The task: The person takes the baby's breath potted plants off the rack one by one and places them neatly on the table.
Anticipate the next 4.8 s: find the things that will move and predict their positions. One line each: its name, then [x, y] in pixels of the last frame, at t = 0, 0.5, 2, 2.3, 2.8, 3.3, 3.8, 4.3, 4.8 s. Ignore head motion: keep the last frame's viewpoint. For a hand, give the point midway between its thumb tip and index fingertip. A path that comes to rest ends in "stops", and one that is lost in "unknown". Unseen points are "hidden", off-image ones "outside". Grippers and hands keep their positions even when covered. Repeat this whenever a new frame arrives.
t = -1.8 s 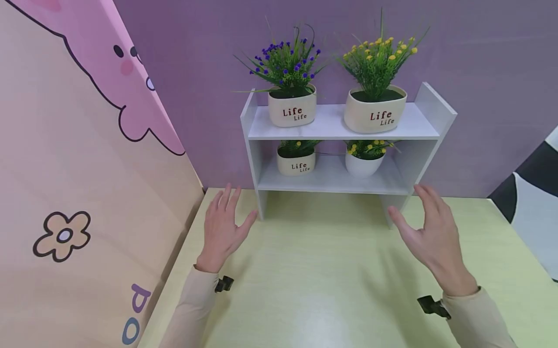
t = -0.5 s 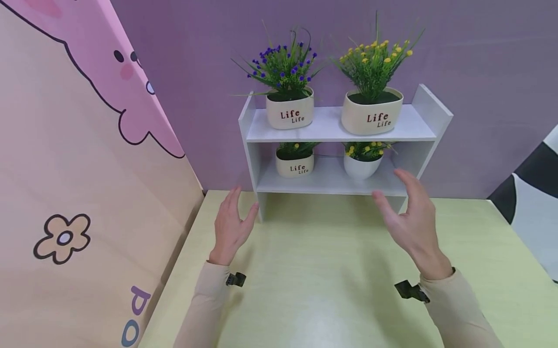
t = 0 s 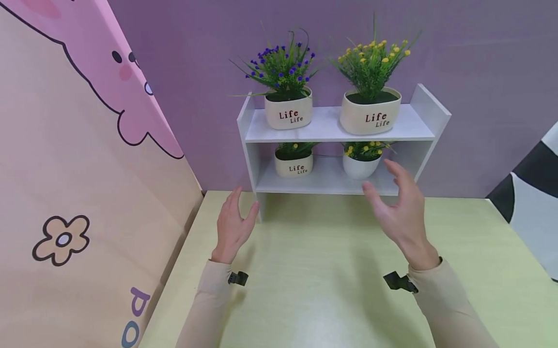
left hand: [261, 194] [263, 191] [267, 183] stops
right hand: [382, 173] [373, 164] [349, 144] [347, 139] [339, 135] [334, 128] [330, 122] [325, 115] [322, 111]

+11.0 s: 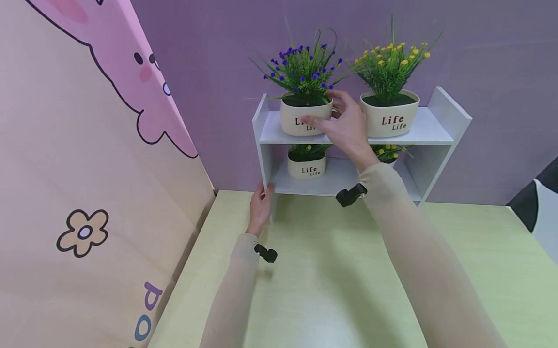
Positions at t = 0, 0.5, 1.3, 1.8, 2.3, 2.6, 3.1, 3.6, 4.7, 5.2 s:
purple-flowered plant in cream pot: [306, 100] [305, 102] [302, 104] [301, 108] [297, 113] [296, 115] [295, 118] [293, 122] [293, 129] [294, 133]
right hand: [324, 107] [324, 110] [322, 113] [321, 117] [319, 120] [317, 123] [314, 126] [313, 130] [313, 138] [314, 141]

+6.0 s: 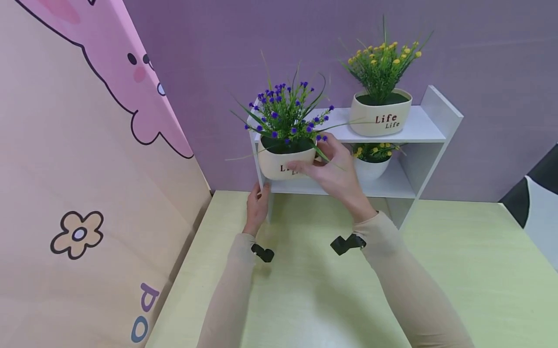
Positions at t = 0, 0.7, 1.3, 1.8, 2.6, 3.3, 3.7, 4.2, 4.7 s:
purple-flowered plant in cream pot: [287, 142] [288, 148] [288, 156] [287, 161] [285, 173] [285, 182] [285, 187] [289, 193] [289, 200]
right hand: [308, 149] [308, 154] [307, 162] [306, 167] [304, 177] [302, 186] [304, 191] [308, 198] [308, 203]

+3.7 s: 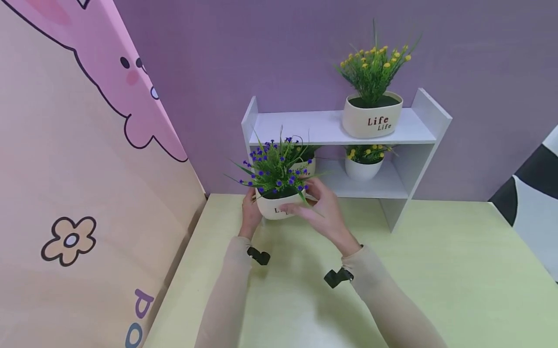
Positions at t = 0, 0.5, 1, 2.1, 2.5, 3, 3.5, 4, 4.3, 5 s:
purple-flowered plant in cream pot: [280, 189] [284, 195] [284, 201] [281, 215] [281, 218] [280, 223] [282, 226] [282, 230] [280, 233] [279, 237]
right hand: [299, 193] [303, 199] [302, 204] [299, 217] [299, 221] [298, 225] [299, 228] [301, 231] [299, 234] [297, 238]

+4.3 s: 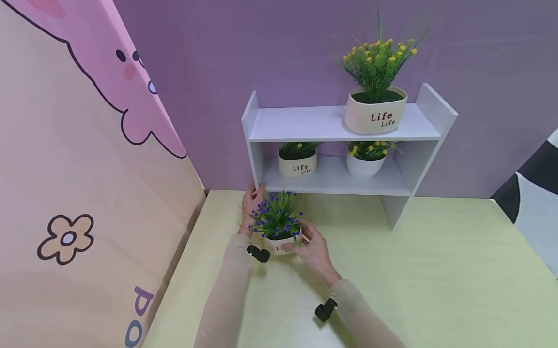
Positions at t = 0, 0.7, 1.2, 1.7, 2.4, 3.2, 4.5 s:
right hand: [299, 231] [297, 235] [297, 238] [299, 238] [302, 237] [310, 232] [320, 215]

